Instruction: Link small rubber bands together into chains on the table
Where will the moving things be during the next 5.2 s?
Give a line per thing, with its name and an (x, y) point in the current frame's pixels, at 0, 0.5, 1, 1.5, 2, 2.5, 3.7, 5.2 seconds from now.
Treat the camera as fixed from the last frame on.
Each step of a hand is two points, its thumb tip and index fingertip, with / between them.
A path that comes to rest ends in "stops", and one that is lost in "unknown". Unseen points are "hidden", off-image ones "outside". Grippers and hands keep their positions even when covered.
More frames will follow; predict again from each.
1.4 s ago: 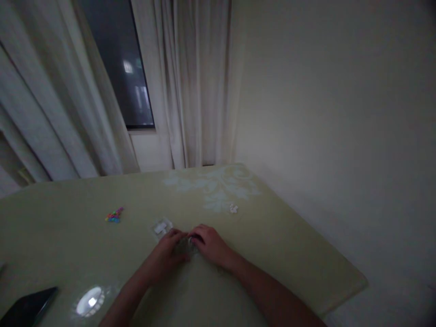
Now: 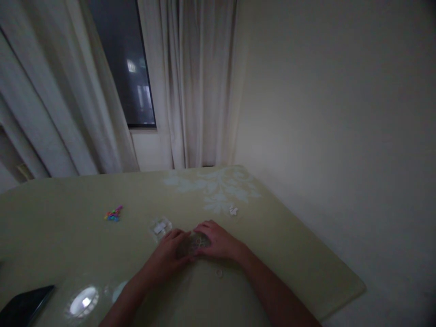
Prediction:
small clear plastic box: (161, 228) (161, 228) (161, 228) (155, 224) stops
left hand: (192, 257)/(193, 236) (190, 246)/(192, 245) (187, 236)/(193, 234) (183, 234)/(181, 220) (185, 232)/(180, 218) (187, 227)/(182, 214) (190, 254)/(195, 241) (161, 230)/(161, 225)
right hand: (194, 258)/(192, 232) (192, 247)/(188, 247) (197, 234)/(191, 231) (198, 264)/(192, 236) (197, 262)/(192, 241) (196, 261)/(192, 239) (196, 262)/(193, 243) (198, 236)/(197, 234)

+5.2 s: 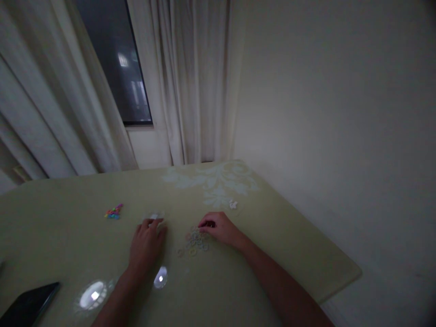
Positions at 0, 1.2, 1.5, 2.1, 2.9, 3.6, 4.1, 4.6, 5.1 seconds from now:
small clear plastic box: (156, 219) (180, 225) stops
left hand: (162, 226)/(162, 222) (185, 243)/(189, 248) (187, 236)/(188, 240) (190, 237)/(193, 232) (186, 230)/(186, 229) (191, 240)/(192, 239) (192, 240)/(196, 239) (188, 235)/(188, 232) (192, 238)/(195, 230)
right hand: (199, 231)/(198, 229) (208, 248)/(206, 248) (205, 243)/(204, 242) (193, 235)/(197, 237) (206, 242)/(204, 242) (201, 244)/(200, 243) (197, 239)/(197, 240) (202, 239)/(202, 239) (196, 233)/(199, 235)

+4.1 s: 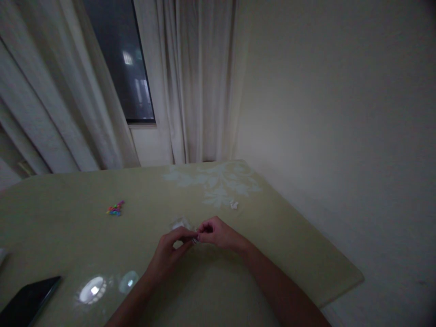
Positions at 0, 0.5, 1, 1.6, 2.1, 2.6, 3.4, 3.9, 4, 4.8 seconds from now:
bunch of light blue rubber bands: (195, 237) (189, 231) (193, 235) (185, 229) (185, 228) (193, 234) (185, 231) (184, 234) (185, 236) (188, 237)
left hand: (192, 239)/(196, 238) (188, 234)/(189, 231) (193, 237)/(196, 229) (186, 229)/(187, 227) (187, 228)/(187, 227) (192, 235)/(193, 233) (187, 230)/(184, 232) (188, 233)/(190, 232) (189, 233)/(191, 232) (192, 236)/(185, 240)
right hand: (197, 238)/(197, 239) (202, 238)/(202, 238) (196, 233)/(199, 234) (200, 233)/(200, 231) (201, 228)/(201, 229) (195, 235)/(197, 234) (212, 222)/(211, 221) (203, 228)/(204, 229) (200, 225)/(202, 227) (193, 237)/(197, 237)

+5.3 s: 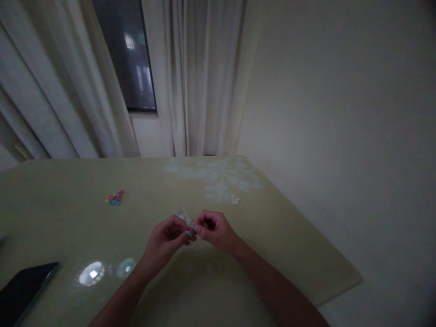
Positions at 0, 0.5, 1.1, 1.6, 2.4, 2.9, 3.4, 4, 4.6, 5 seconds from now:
bunch of light blue rubber bands: (189, 233) (188, 231) (189, 233) (188, 230) (183, 226) (183, 227) (185, 230) (189, 234) (190, 235) (174, 219)
left hand: (194, 232)/(188, 232) (194, 229)/(188, 231) (193, 231)/(187, 232) (193, 229)/(189, 229) (187, 223)/(184, 224) (187, 225)/(183, 227) (189, 228)/(184, 229) (193, 233)/(188, 233) (194, 234)/(193, 233) (178, 218)/(176, 215)
right hand: (194, 230)/(198, 229) (194, 229)/(199, 229) (193, 231)/(197, 232) (192, 231)/(195, 231) (211, 228)/(208, 227) (212, 229)/(211, 228) (214, 228)/(212, 228) (201, 229)/(202, 228) (194, 235)/(195, 231) (206, 221)/(204, 221)

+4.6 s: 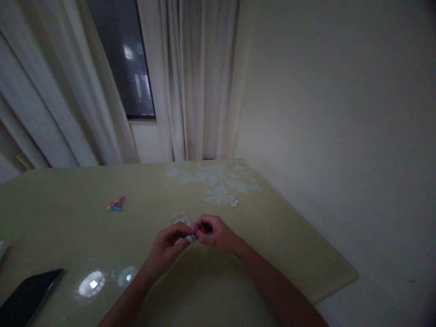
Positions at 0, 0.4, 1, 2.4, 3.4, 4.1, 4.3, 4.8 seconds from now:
small clear plastic box: (181, 219) (181, 219) (181, 219) (181, 219) (181, 219) (186, 227) (192, 232) (193, 237)
bunch of light blue rubber bands: (191, 238) (175, 223) (182, 226) (187, 227) (190, 225) (201, 216) (193, 223) (188, 221)
left hand: (194, 237)/(194, 236) (179, 221)/(176, 219) (186, 224)/(184, 224) (190, 228)/(190, 226) (193, 227)/(192, 222) (184, 233)/(178, 213) (192, 242)/(189, 217) (197, 247)/(195, 221)
right hand: (194, 238)/(195, 234) (206, 224)/(204, 224) (196, 221)/(193, 219) (188, 232)/(189, 228) (191, 229)/(189, 227) (198, 217)/(201, 217) (193, 225)/(194, 224) (193, 230)/(194, 235)

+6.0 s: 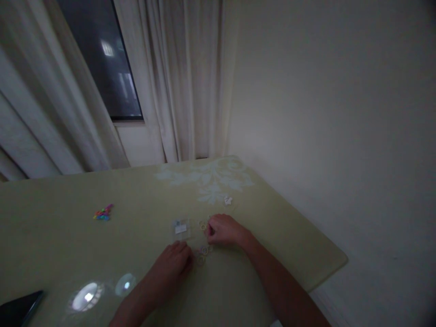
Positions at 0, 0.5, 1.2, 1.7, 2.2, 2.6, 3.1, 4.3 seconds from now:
bunch of yellow rubber bands: hidden (195, 235) (189, 232) (180, 228) (180, 228) (182, 231) (189, 234) (187, 235)
left hand: (188, 260)/(191, 265) (189, 238)/(194, 238) (188, 235)/(190, 230) (178, 228)/(180, 224) (178, 229)/(181, 226) (181, 231)/(185, 227) (186, 234)/(192, 231) (186, 234)/(188, 231)
right hand: (211, 239)/(212, 240) (197, 237)/(200, 235) (201, 218)/(202, 219) (209, 230)/(211, 228) (207, 225)/(207, 225) (206, 228)/(207, 227) (188, 236)/(190, 235) (205, 236)/(204, 234)

